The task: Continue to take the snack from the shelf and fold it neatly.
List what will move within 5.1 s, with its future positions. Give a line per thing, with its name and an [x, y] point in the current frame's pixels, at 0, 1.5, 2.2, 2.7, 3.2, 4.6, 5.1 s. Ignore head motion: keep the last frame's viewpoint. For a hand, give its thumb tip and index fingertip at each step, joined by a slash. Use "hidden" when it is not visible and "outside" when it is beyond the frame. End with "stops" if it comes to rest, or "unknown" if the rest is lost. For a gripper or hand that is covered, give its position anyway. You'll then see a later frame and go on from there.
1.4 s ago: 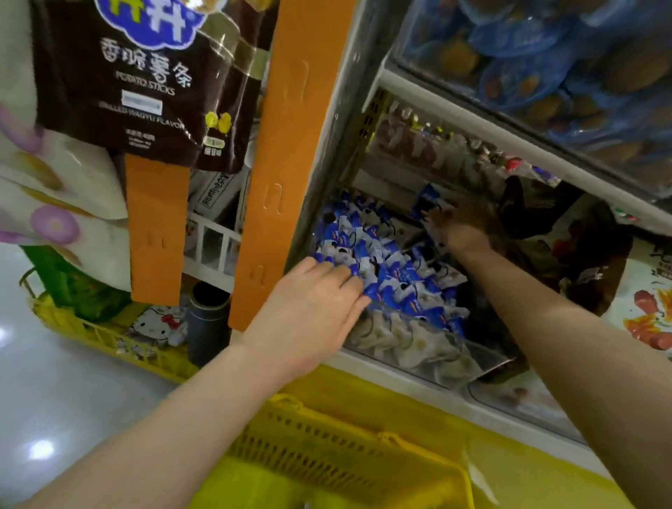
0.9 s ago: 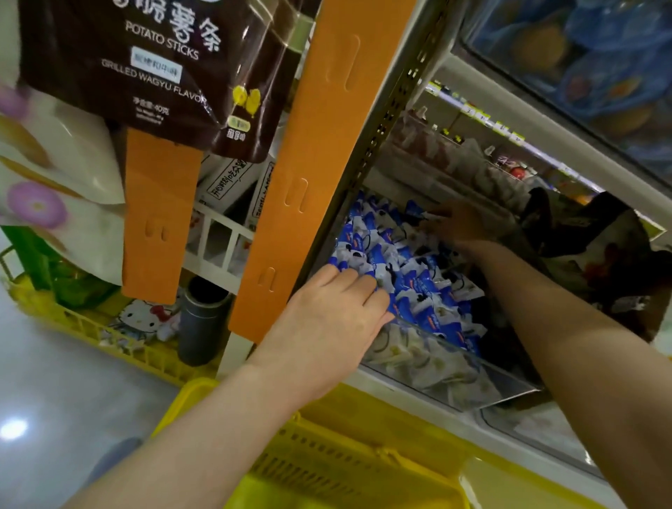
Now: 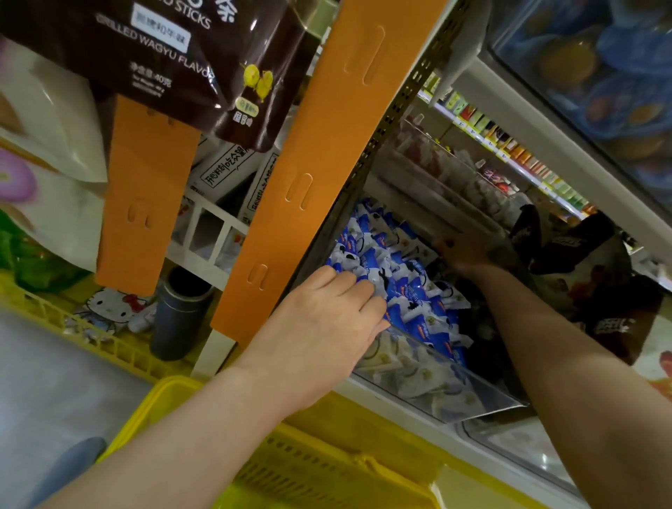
blue and white snack packet: hidden [406, 418] [396, 438] [445, 397] [416, 416] [454, 408] [431, 411]
left hand: [389, 312]/[370, 316] [435, 400]/[427, 389] [402, 374]/[411, 390] [408, 388]/[412, 381] [408, 379]/[411, 370] [436, 397]/[441, 393] [418, 355]/[430, 363]
right hand: [433, 237]/[433, 244] [434, 381]/[421, 390] [392, 441]/[421, 394] [475, 402]/[469, 384] [420, 490]/[432, 407] [469, 404]/[436, 390] [432, 470]/[433, 398]

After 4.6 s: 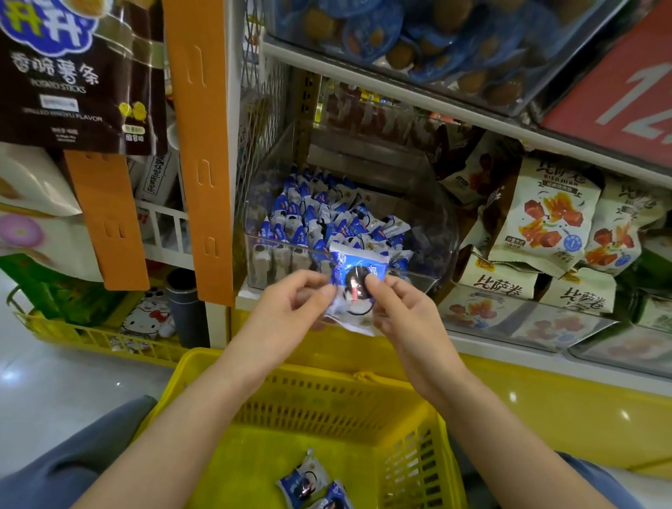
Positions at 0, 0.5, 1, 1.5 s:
blue and white snack packet: [356, 287] [328, 288] [374, 196] [380, 181]
left hand: [336, 281]/[342, 278] [314, 256]/[322, 258] [321, 216]/[323, 206] [307, 243]/[302, 258]
right hand: [362, 279]/[351, 283] [327, 318]/[331, 280] [384, 196]/[385, 186] [382, 183]/[391, 177]

